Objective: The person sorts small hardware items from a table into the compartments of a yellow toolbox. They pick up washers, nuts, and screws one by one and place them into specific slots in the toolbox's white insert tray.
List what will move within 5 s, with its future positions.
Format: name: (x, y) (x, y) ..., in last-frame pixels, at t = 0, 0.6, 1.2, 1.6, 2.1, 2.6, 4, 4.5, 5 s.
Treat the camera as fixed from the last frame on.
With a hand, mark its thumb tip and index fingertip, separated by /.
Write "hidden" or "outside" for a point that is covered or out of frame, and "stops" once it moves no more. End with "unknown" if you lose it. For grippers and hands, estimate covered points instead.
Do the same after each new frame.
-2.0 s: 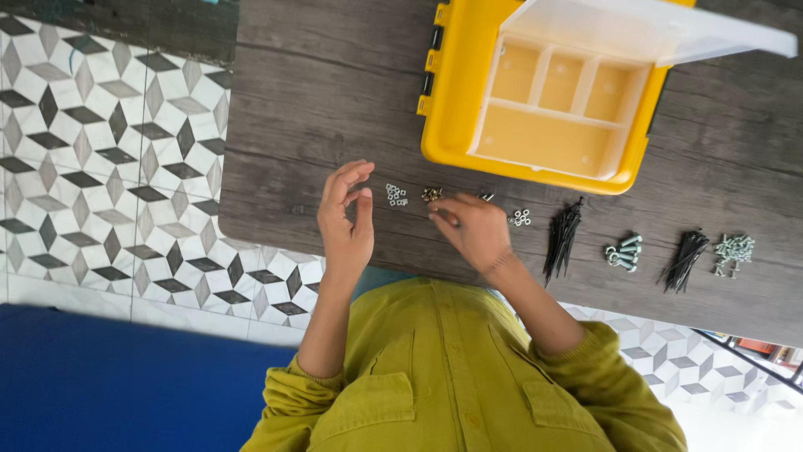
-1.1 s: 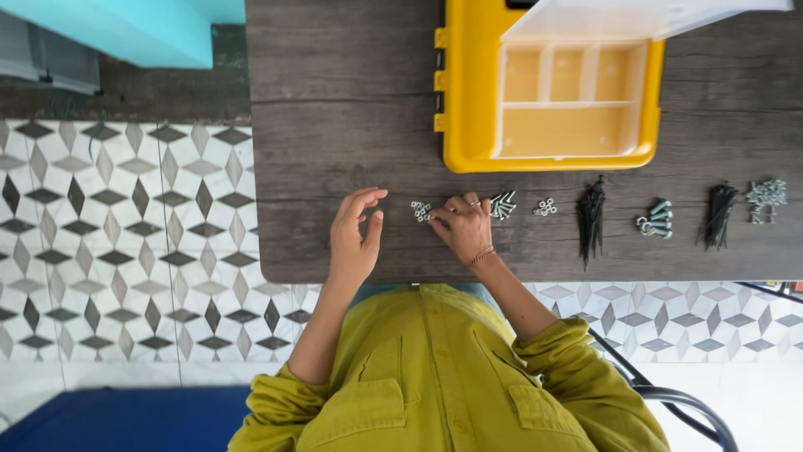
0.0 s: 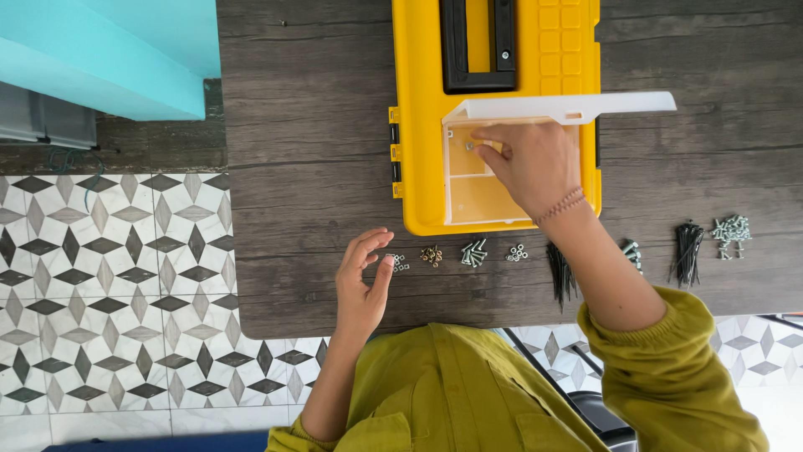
small silver square nut: (469, 147) (465, 132) (455, 129) (456, 136) stops
small silver square nut: hidden hidden hidden hidden hidden (417, 257) (470, 147) (470, 147) (467, 139)
left hand: (391, 256)/(390, 236) (392, 253)/(391, 233) (391, 252)/(390, 232) (391, 251)/(389, 230) (380, 247)/(388, 225) (371, 262)/(373, 232) (372, 257)/(377, 232) stops
right hand: (478, 150)/(477, 135) (498, 164)/(475, 140) (490, 162)/(465, 136) (513, 163)/(487, 136) (490, 255)/(490, 233) (421, 264)/(422, 254) (473, 150)/(476, 143) (504, 166)/(478, 148) (504, 164)/(476, 140)

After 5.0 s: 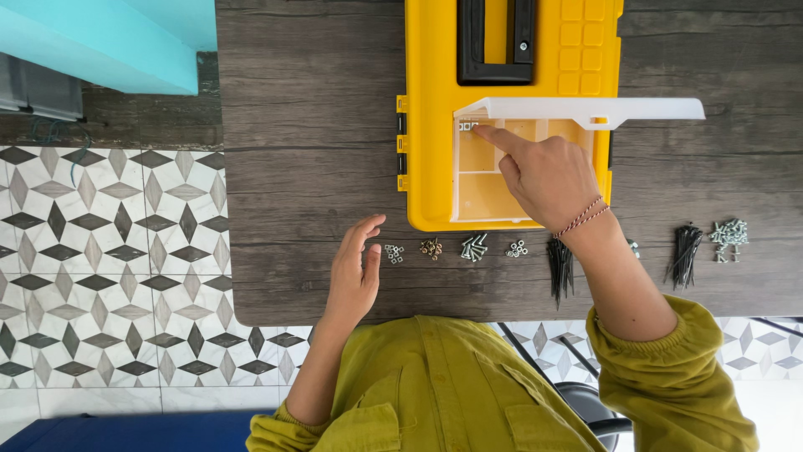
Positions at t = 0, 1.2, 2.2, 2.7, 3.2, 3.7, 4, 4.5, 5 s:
right hand: (512, 154)/(484, 128) (502, 161)/(471, 132) (515, 156)/(487, 124) (510, 156)/(484, 124) (505, 160)/(477, 135) (511, 161)/(482, 132) (512, 156)/(488, 125) (523, 164)/(498, 129) (453, 264)/(460, 257)

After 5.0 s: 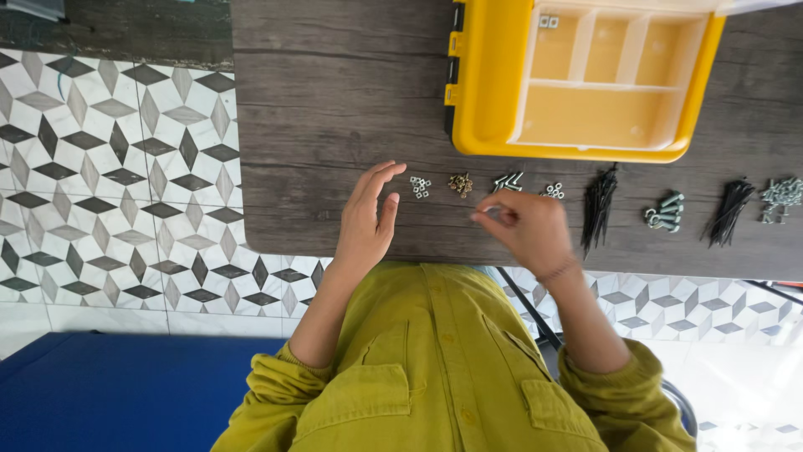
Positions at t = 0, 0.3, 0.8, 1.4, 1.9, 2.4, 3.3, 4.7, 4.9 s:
small silver square nut: hidden (423, 185) (418, 192) (522, 142) (519, 79) (523, 78) (530, 57) (547, 42) (547, 42)
left hand: (396, 191)/(401, 166) (369, 201)/(372, 177) (345, 213)/(351, 186) (385, 205)/(392, 181) (393, 199)/(398, 174) (397, 193)/(402, 168) (398, 188)/(401, 161) (384, 184)/(374, 142) (373, 186)/(359, 141)
right hand: (476, 219)/(484, 211) (431, 195)/(432, 184) (422, 195)/(425, 191) (522, 152)/(531, 141) (522, 80)/(523, 74) (545, 121)/(524, 82) (555, 112)/(533, 67) (531, 182)/(541, 175) (478, 203)/(490, 208)

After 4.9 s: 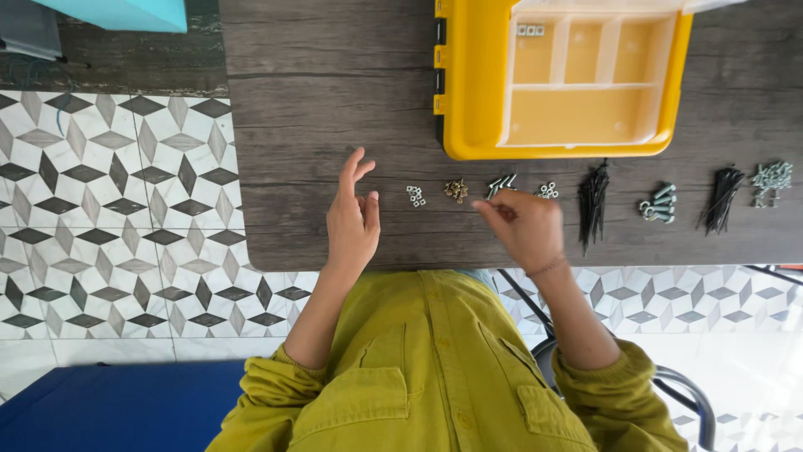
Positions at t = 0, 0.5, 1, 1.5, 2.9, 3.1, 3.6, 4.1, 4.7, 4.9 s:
small silver square nut: (423, 202) (425, 207) (427, 212) (501, 198) (519, 74) (522, 69) (523, 67) hidden hidden hidden
left hand: (373, 194)/(357, 152) (364, 211)/(349, 172) (369, 215)/(359, 174) (407, 202)/(395, 163) (397, 181)/(384, 146) stops
right hand: (477, 205)/(489, 208) (424, 209)/(431, 201) (425, 212)/(430, 209) (499, 199)/(507, 193) (541, 128)/(519, 87) (530, 130)/(521, 85) (523, 138)/(518, 90) (518, 137)/(522, 86) (513, 142)/(524, 86) (511, 142)/(525, 89)

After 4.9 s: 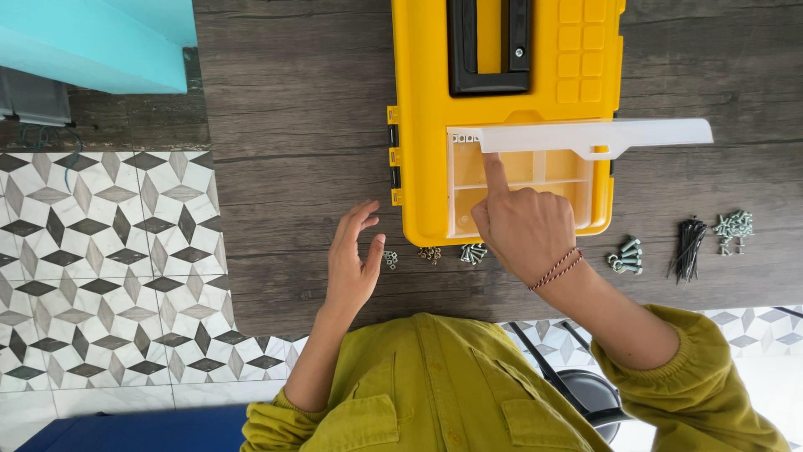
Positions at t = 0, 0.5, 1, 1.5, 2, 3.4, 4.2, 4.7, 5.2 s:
small silver square nut: hidden hidden hidden hidden hidden (476, 178) (472, 169) (469, 155) (468, 155)
left hand: (384, 233)/(376, 204) (384, 234)/(377, 206) (385, 233)/(378, 207) (383, 239)/(378, 212) (367, 262)/(364, 231) (381, 254)/(375, 225) (384, 243)/(380, 215) stops
right hand: (486, 202)/(497, 154) (487, 201)/(498, 154) (488, 210)/(493, 156) (487, 237)/(478, 206) (420, 248)/(419, 236) (477, 163)/(480, 160) (507, 204)/(475, 161) (500, 200)/(472, 150) (500, 201)/(471, 153)

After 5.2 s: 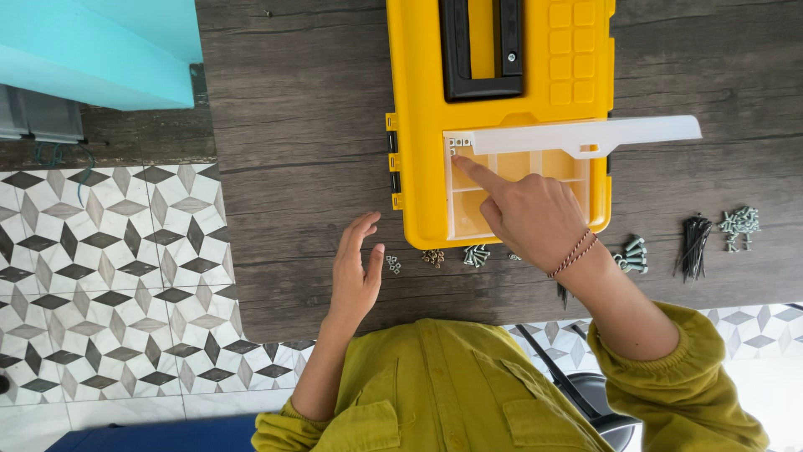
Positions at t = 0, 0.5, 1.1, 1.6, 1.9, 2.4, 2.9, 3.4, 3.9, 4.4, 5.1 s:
small silver square nut: hidden hidden hidden hidden (407, 246) (401, 249) (487, 175) (465, 157) (466, 163) (463, 155) (462, 154)
left hand: (382, 241)/(378, 215) (382, 241)/(377, 215) (384, 241)/(380, 215) (376, 253)/(381, 226) (365, 266)/(368, 239) (356, 273)/(358, 246) (375, 266)/(376, 241) (379, 255)/(380, 230) (380, 248)/(379, 223) stops
right hand: (492, 199)/(462, 153) (486, 199)/(459, 155) (507, 209)/(482, 164) (430, 271)/(429, 259) (409, 254)/(409, 241) (403, 253)/(405, 249) (491, 181)/(493, 175) (473, 153)/(469, 146) (503, 207)/(473, 160) (498, 206)/(470, 154) (499, 204)/(470, 154)

